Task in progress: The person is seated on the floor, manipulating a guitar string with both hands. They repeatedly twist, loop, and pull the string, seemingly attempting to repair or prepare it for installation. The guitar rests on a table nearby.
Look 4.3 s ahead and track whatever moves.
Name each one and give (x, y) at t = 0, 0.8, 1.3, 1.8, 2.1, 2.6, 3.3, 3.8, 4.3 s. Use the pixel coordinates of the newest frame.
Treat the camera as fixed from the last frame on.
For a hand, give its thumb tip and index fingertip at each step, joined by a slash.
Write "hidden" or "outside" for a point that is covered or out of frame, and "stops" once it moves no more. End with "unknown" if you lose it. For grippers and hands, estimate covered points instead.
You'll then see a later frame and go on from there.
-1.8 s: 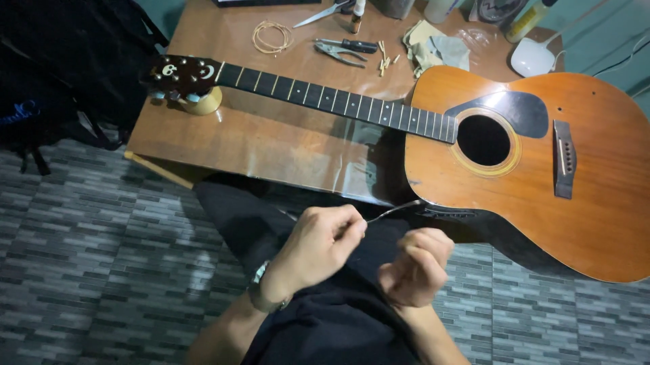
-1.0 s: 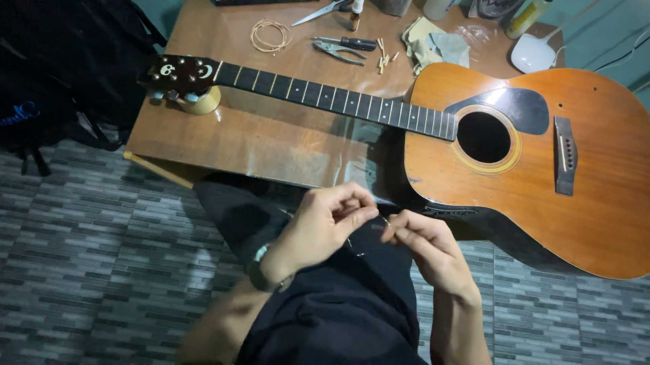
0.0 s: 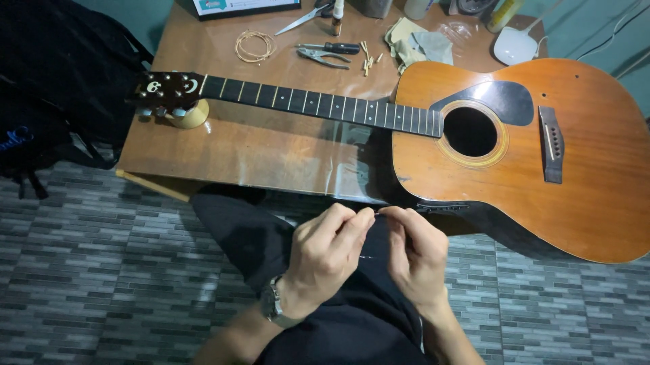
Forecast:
thin silver guitar string: (376, 214) (369, 247) (363, 227) (351, 205) (369, 207) (376, 214) (383, 216) (369, 216) (375, 212)
left hand: (369, 217)/(370, 210) (367, 248)/(366, 248) (354, 224)/(352, 231) (351, 233)/(339, 186) (362, 206)/(368, 212) (370, 209)/(372, 227) (362, 221)/(373, 212) (349, 215)/(361, 205) (361, 218)/(360, 215)
right hand: (394, 219)/(381, 216) (384, 244)/(379, 254) (370, 228)/(365, 233) (384, 218)/(376, 209) (384, 219)/(377, 206) (379, 227)/(383, 208) (399, 214)/(393, 223) (389, 221)/(386, 217) (403, 217)/(397, 209)

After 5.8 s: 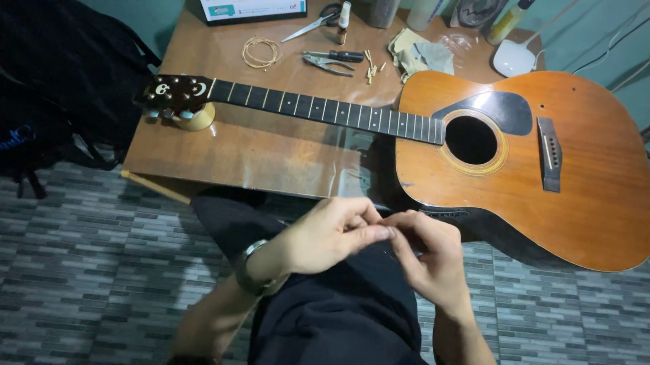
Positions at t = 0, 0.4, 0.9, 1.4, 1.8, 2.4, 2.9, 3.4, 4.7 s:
thin silver guitar string: (388, 231) (380, 214) (375, 207) (362, 215) (373, 202) (373, 228) (362, 205) (364, 219) (367, 199)
left hand: (389, 233)/(377, 239) (345, 200)/(351, 211) (365, 210)/(370, 177) (340, 181)/(326, 213) (314, 187)/(320, 225) (385, 194)/(376, 221) (331, 152)/(320, 186) (347, 179)/(361, 198) (329, 168)/(315, 196)
right hand: (386, 228)/(382, 232) (412, 219)/(400, 207) (387, 224)/(375, 245) (427, 215)/(381, 194) (384, 230)/(368, 222) (392, 221)/(402, 253) (413, 212)/(409, 210) (389, 248)/(372, 232) (411, 195)/(403, 181)

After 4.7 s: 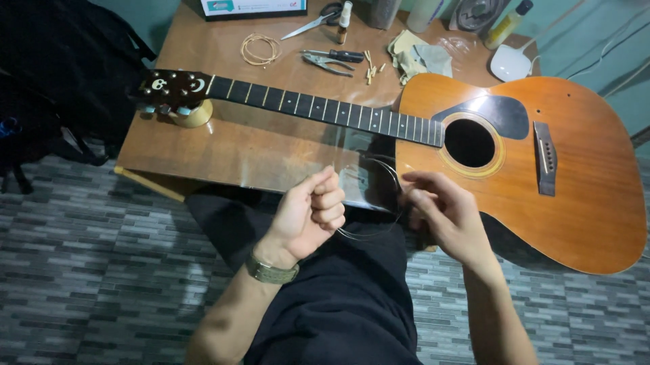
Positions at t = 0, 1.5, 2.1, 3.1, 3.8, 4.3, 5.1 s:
thin silver guitar string: (368, 199) (370, 186) (370, 188) (369, 194) (371, 198) (341, 204) (358, 201)
left hand: (330, 168)/(315, 195) (331, 173)/(331, 201) (325, 173)/(328, 205) (329, 183)/(350, 188) (318, 179)/(341, 179) (314, 182)/(334, 196) (348, 174)/(337, 208)
right hand: (411, 196)/(403, 181) (397, 229)/(392, 236) (400, 224)/(400, 211) (417, 200)/(400, 183) (427, 193)/(408, 187) (404, 204)/(377, 204) (406, 193)/(388, 177)

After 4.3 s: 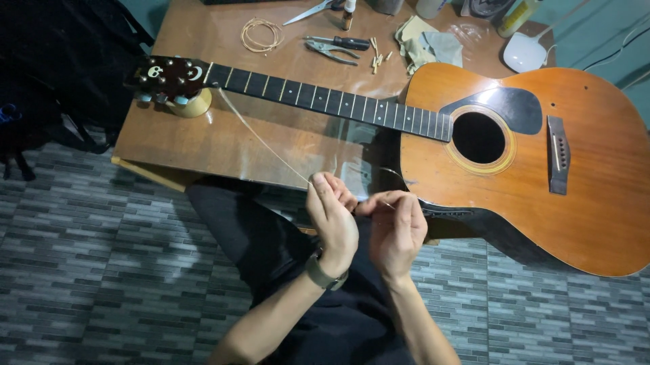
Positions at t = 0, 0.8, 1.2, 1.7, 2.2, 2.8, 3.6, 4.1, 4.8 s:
thin silver guitar string: (345, 198) (363, 195) (355, 224) (384, 213) (382, 184) (388, 238) (251, 187) (240, 202) (140, 163)
left hand: (317, 174)/(337, 189) (352, 167)/(341, 202) (356, 191)/(354, 222) (348, 173)/(377, 203) (337, 186)/(350, 192) (347, 218)/(373, 235) (230, 145)/(240, 155) (167, 141)/(178, 155) (92, 126)/(115, 144)
right hand: (411, 199)/(383, 199) (413, 187)/(394, 170) (416, 207)/(425, 181) (471, 195)/(456, 204) (515, 297)/(494, 303) (420, 255)/(410, 253) (390, 289)/(381, 284) (395, 284)/(387, 277) (393, 282)/(388, 273)

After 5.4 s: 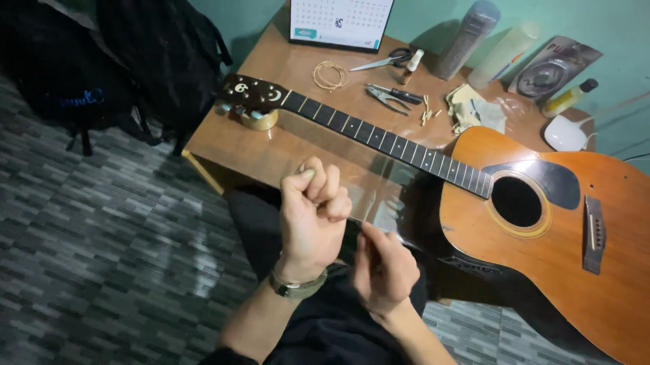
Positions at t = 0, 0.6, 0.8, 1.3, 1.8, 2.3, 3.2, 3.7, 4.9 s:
thin silver guitar string: (355, 221) (351, 245) (374, 240) (378, 245) (381, 252) (380, 254) (378, 268) (368, 237) (368, 216)
left hand: (316, 174)/(309, 197) (320, 187)/(312, 209) (323, 195)/(315, 219) (322, 204)/(313, 224) (322, 198)/(309, 219) (324, 180)/(310, 203) (315, 183)/(303, 206) (302, 156)/(296, 181) (358, 169)/(360, 166)
right hand: (363, 237)/(366, 226) (352, 267)/(353, 276) (401, 241)/(393, 241) (414, 246)/(407, 246) (423, 268)/(412, 271) (421, 283)/(408, 293) (435, 312)/(436, 340) (410, 280)/(396, 289) (385, 280)/(375, 273)

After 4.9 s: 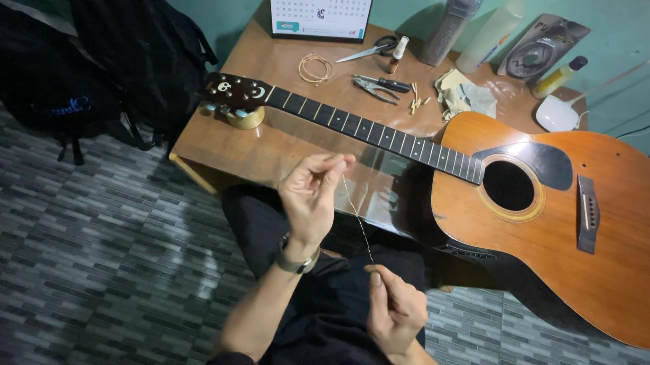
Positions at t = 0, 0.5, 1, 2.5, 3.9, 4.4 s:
thin silver guitar string: (355, 213) (383, 221) (377, 232) (371, 206) (385, 206) (383, 214)
left hand: (343, 166)/(344, 162) (212, 136)/(214, 100) (367, 227)/(374, 222) (360, 207)/(368, 209) (350, 191)/(358, 195) (351, 200)/(349, 212)
right hand: (377, 275)/(367, 269) (392, 249)/(384, 241) (380, 250)/(379, 241) (373, 214)/(375, 214) (372, 240)/(359, 218) (385, 254)/(377, 250)

